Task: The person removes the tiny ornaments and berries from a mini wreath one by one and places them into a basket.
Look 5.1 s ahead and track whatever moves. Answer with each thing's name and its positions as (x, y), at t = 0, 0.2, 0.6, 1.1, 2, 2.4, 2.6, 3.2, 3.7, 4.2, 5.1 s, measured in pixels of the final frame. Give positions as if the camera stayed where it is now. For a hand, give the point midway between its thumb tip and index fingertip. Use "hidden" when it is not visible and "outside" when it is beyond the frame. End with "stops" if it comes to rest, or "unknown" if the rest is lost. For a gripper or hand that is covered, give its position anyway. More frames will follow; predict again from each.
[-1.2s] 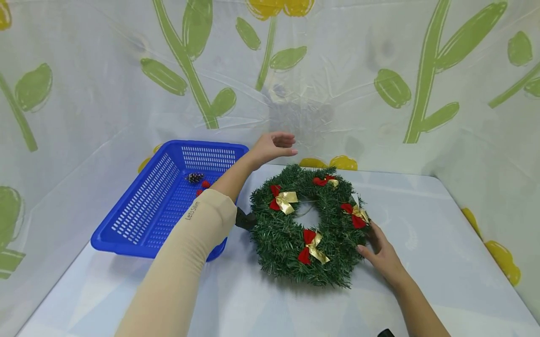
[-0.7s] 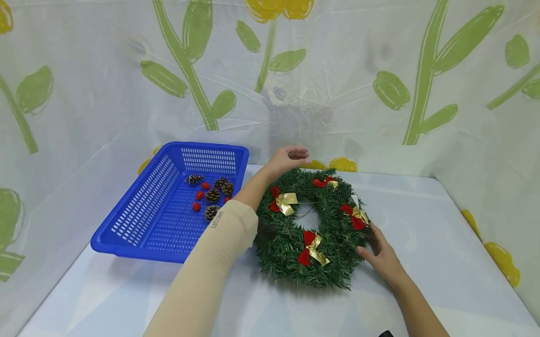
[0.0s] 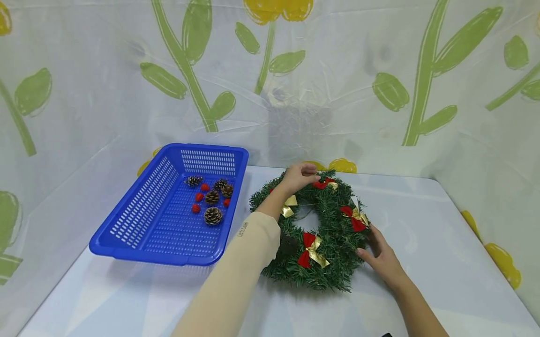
small red berry: (316, 184) (316, 184) (315, 184) (315, 185) (312, 174) (303, 166) (299, 163) (293, 160) (285, 165) (270, 169) (220, 173)
left hand: (317, 173) (316, 176) (316, 180) (316, 184) (314, 174) (306, 166) (302, 164) (297, 161) (286, 166) (270, 171) (219, 176)

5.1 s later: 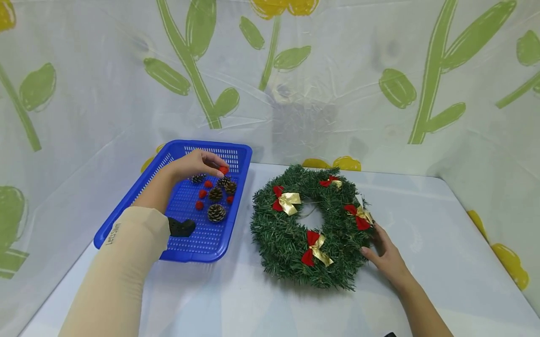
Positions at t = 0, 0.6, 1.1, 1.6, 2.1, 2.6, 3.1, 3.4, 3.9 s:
small red berry: (224, 170) (197, 178) (189, 181) (188, 191) (189, 195) (191, 200) stops
left hand: (223, 173) (196, 181) (187, 182) (187, 193) (188, 197) (186, 189) (183, 180) (187, 172) (197, 164)

